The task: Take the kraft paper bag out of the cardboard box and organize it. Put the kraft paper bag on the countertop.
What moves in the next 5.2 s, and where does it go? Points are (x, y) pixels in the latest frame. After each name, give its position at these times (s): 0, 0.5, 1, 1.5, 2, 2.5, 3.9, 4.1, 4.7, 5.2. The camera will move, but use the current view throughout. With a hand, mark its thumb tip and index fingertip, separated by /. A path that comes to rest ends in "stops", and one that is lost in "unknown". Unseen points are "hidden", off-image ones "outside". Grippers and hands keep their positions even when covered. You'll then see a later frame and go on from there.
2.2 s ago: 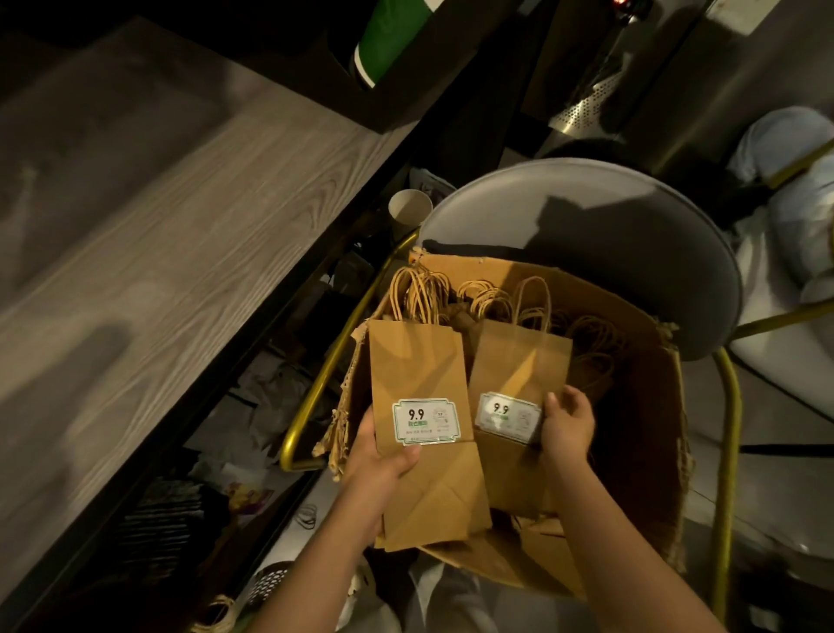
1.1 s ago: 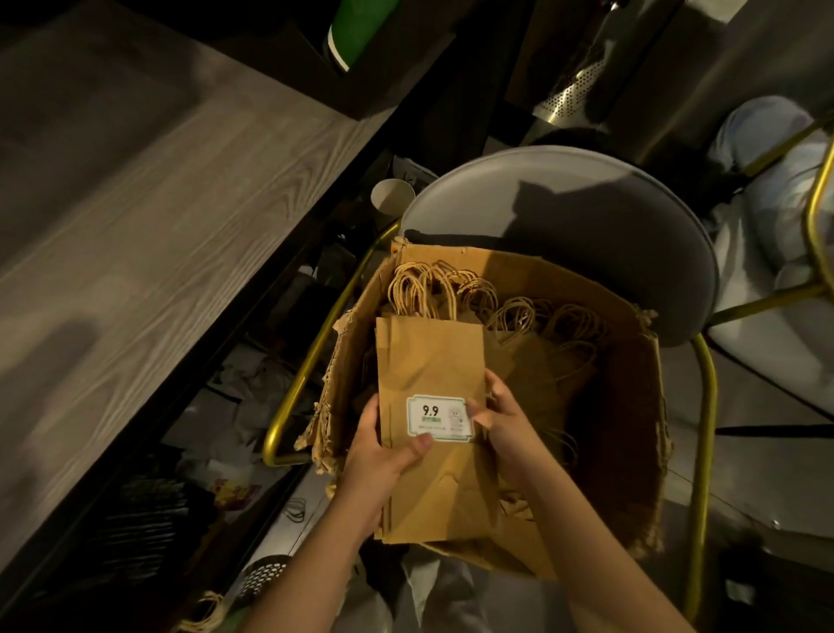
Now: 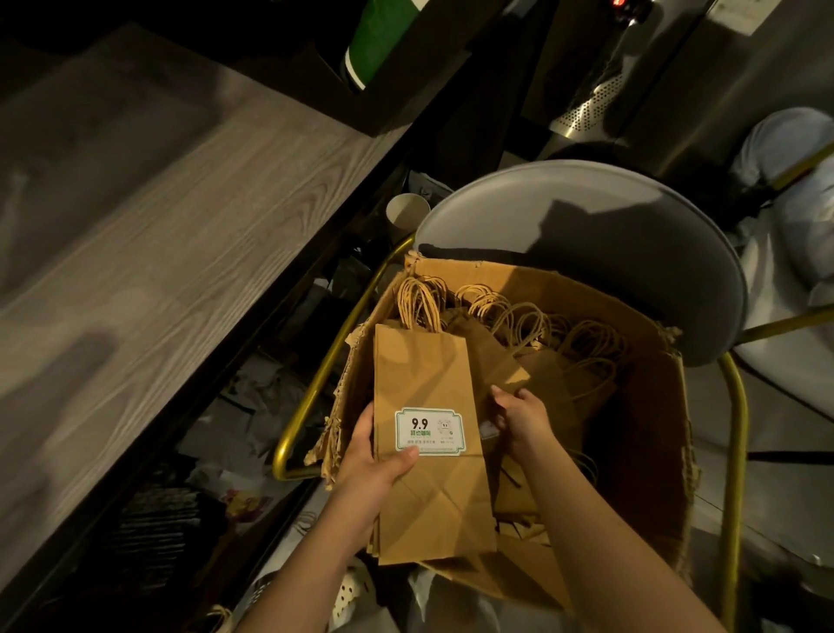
stack of kraft paper bags: (431, 441) (432, 442) (433, 441) (423, 447) (477, 438) (526, 391) hidden hidden outside outside
kraft paper bag with label: (493, 378) (562, 422) (584, 439) (487, 456) (479, 438) hidden hidden hidden hidden hidden
left hand: (419, 447)/(377, 397) (422, 450)/(381, 395) (425, 451)/(384, 395) (456, 450)/(412, 401) (466, 448)/(432, 392) (498, 408)/(456, 337) unknown
right hand: (491, 389)/(509, 389) (631, 382)/(638, 369) (617, 369)/(607, 362) (530, 379)/(530, 368) (489, 403)/(501, 390) (550, 381)/(577, 314) unknown

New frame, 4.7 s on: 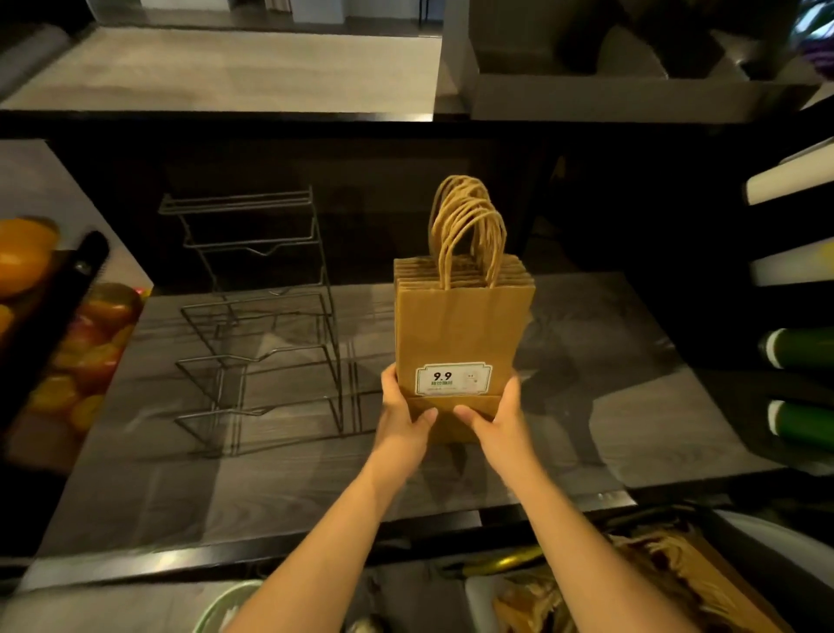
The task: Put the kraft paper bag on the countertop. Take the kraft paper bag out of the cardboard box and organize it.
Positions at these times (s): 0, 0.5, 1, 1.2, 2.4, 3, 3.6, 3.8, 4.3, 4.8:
stack of kraft paper bags: (460, 354) (461, 352) (428, 384) (428, 388) (433, 396) (433, 396) hidden hidden hidden hidden
left hand: (432, 408)/(409, 363) (432, 420)/(403, 370) (413, 422)/(388, 399) (417, 432)/(388, 415) (588, 458)/(593, 442) outside outside outside outside outside/(658, 618)
right hand: (455, 406)/(496, 362) (457, 410)/(501, 371) (436, 414)/(453, 390) (430, 417)/(461, 406) (622, 456)/(629, 436) outside outside outside outside outside

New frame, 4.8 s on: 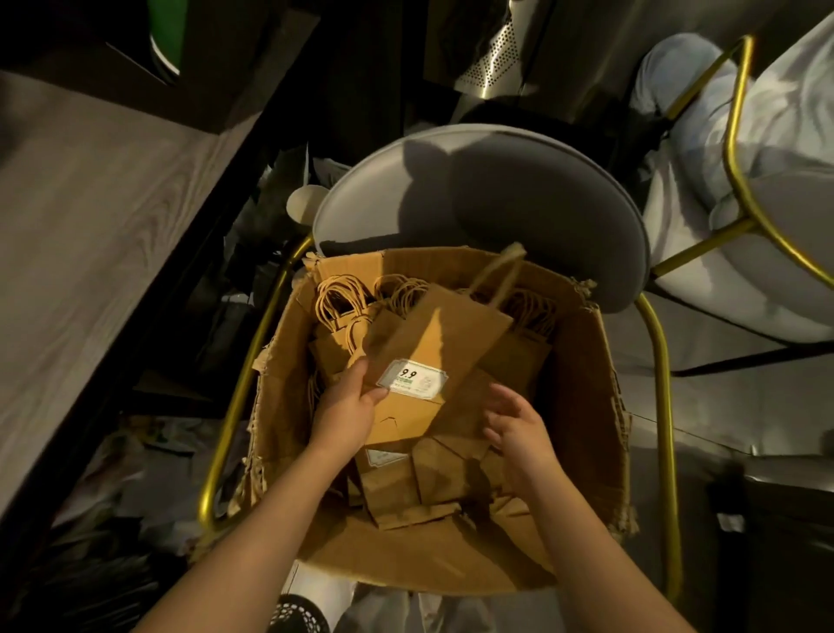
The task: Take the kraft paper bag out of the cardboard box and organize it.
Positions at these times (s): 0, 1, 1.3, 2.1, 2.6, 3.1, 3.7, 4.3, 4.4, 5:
stack of kraft paper bags: (424, 368) (366, 360) (379, 339) (402, 371) (386, 362) (376, 374) (358, 384) (357, 387) (360, 384) (368, 377)
kraft paper bag with label: hidden (463, 371) (478, 364) (440, 366) (397, 362) hidden hidden hidden hidden hidden
kraft paper bag with label: hidden (443, 476) (443, 476) (443, 476) (443, 476) (437, 418) (418, 425) (425, 432) (450, 428) (439, 398)
left hand: (381, 385)/(367, 353) (330, 392)/(326, 369) (323, 375)/(321, 353) (399, 385)/(393, 363) (355, 385)/(350, 364) (341, 399)/(339, 378) (326, 413)/(327, 390) (322, 413)/(321, 390) (324, 409)/(322, 387) (353, 397)/(359, 374)
right hand: (492, 420)/(491, 385) (495, 396)/(512, 375) (542, 359)/(532, 332) (508, 305)/(507, 265) (514, 361)/(511, 338) (477, 443)/(492, 416) (436, 454)/(449, 432) (468, 436)/(476, 411) (494, 429)/(497, 405) (482, 404)/(499, 373)

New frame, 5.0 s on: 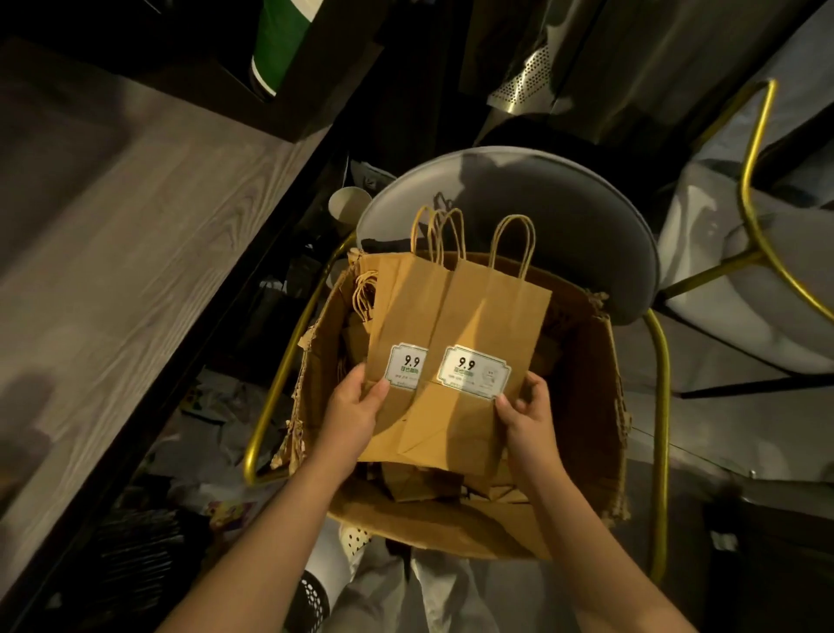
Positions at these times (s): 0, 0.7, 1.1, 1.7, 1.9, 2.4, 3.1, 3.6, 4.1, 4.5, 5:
stack of kraft paper bags: (404, 358) (427, 369) (410, 364) (384, 362) (388, 363) (407, 365) (433, 380) (393, 362) (392, 373) (394, 376) (394, 381)
kraft paper bag with label: (476, 368) (431, 370) hidden hidden hidden hidden hidden hidden hidden hidden hidden
kraft paper bag with label: (508, 385) (508, 385) (490, 405) (476, 397) (497, 395) (505, 374) (450, 377) hidden hidden hidden hidden
left hand: (385, 376)/(391, 358) (402, 383)/(395, 358) (388, 378)/(382, 351) (362, 381)/(357, 352) (367, 378)/(361, 351) (391, 378)/(384, 349) (418, 397)/(406, 367) (378, 380)/(361, 350) (379, 391)/(364, 362) (382, 393)/(360, 362) (380, 397)/(365, 367)
right hand: (497, 394)/(514, 369) (488, 407)/(495, 393) (510, 431)/(520, 418) (484, 405)/(493, 402) (519, 403)/(540, 396) (526, 373)/(528, 360) (477, 372)/(500, 346) (507, 421)/(519, 405) (500, 440)/(530, 421) (499, 438)/(520, 417) (539, 417)/(532, 409)

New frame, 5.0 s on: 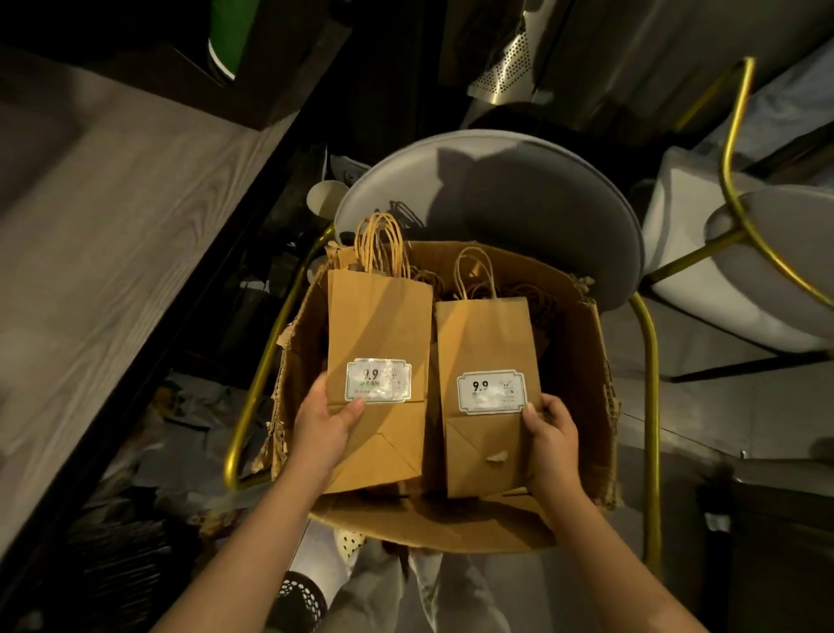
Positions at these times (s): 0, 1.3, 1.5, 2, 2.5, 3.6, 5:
stack of kraft paper bags: (378, 377) (403, 391) (396, 386) (400, 382) (401, 385) (395, 391) (422, 398)
kraft paper bag with label: (490, 394) (405, 391) hidden hidden hidden hidden hidden
kraft paper bag with label: hidden (488, 396) (488, 396) (485, 400) (480, 407) (497, 386) (442, 394)
left hand: (364, 394)/(348, 364) (397, 408)/(378, 370) (387, 401)/(371, 367) (385, 397)/(372, 373) (385, 402)/(374, 376) (383, 403)/(375, 380) (399, 406)/(396, 390)
right hand: (528, 407)/(521, 399) (437, 410)/(459, 388) (481, 418)/(490, 402) (501, 426)/(517, 410) (489, 437)/(530, 426) (536, 415)/(536, 397) (479, 402)/(482, 388)

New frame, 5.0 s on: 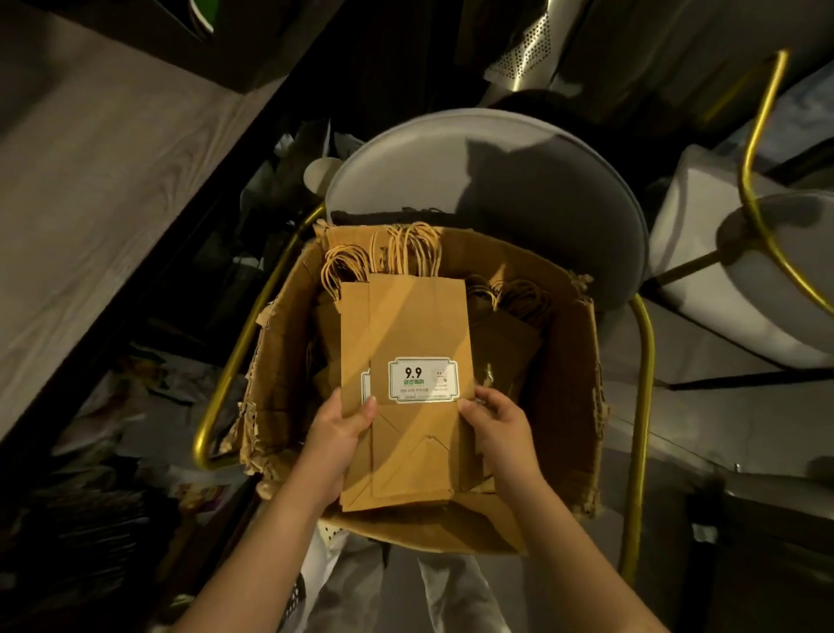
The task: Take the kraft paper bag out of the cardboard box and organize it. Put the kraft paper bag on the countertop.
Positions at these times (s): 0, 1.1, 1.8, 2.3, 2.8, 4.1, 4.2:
stack of kraft paper bags: (403, 389) (382, 400) (386, 399) (394, 388) (397, 398) (371, 330) (328, 327)
kraft paper bag with label: hidden (462, 396) (465, 391) (529, 360) (437, 391) hidden hidden
left hand: (378, 395)/(376, 378) (369, 433)/(357, 392) (375, 432)/(361, 390) (382, 423)/(368, 385) (385, 418)/(375, 384) (378, 381)/(327, 317) (336, 375)/(279, 310)
right hand: (462, 397)/(468, 383) (479, 425)/(496, 405) (489, 393)/(485, 378) (568, 379)/(570, 366) (478, 394)/(481, 374) (409, 353)/(430, 283) (363, 345)/(383, 271)

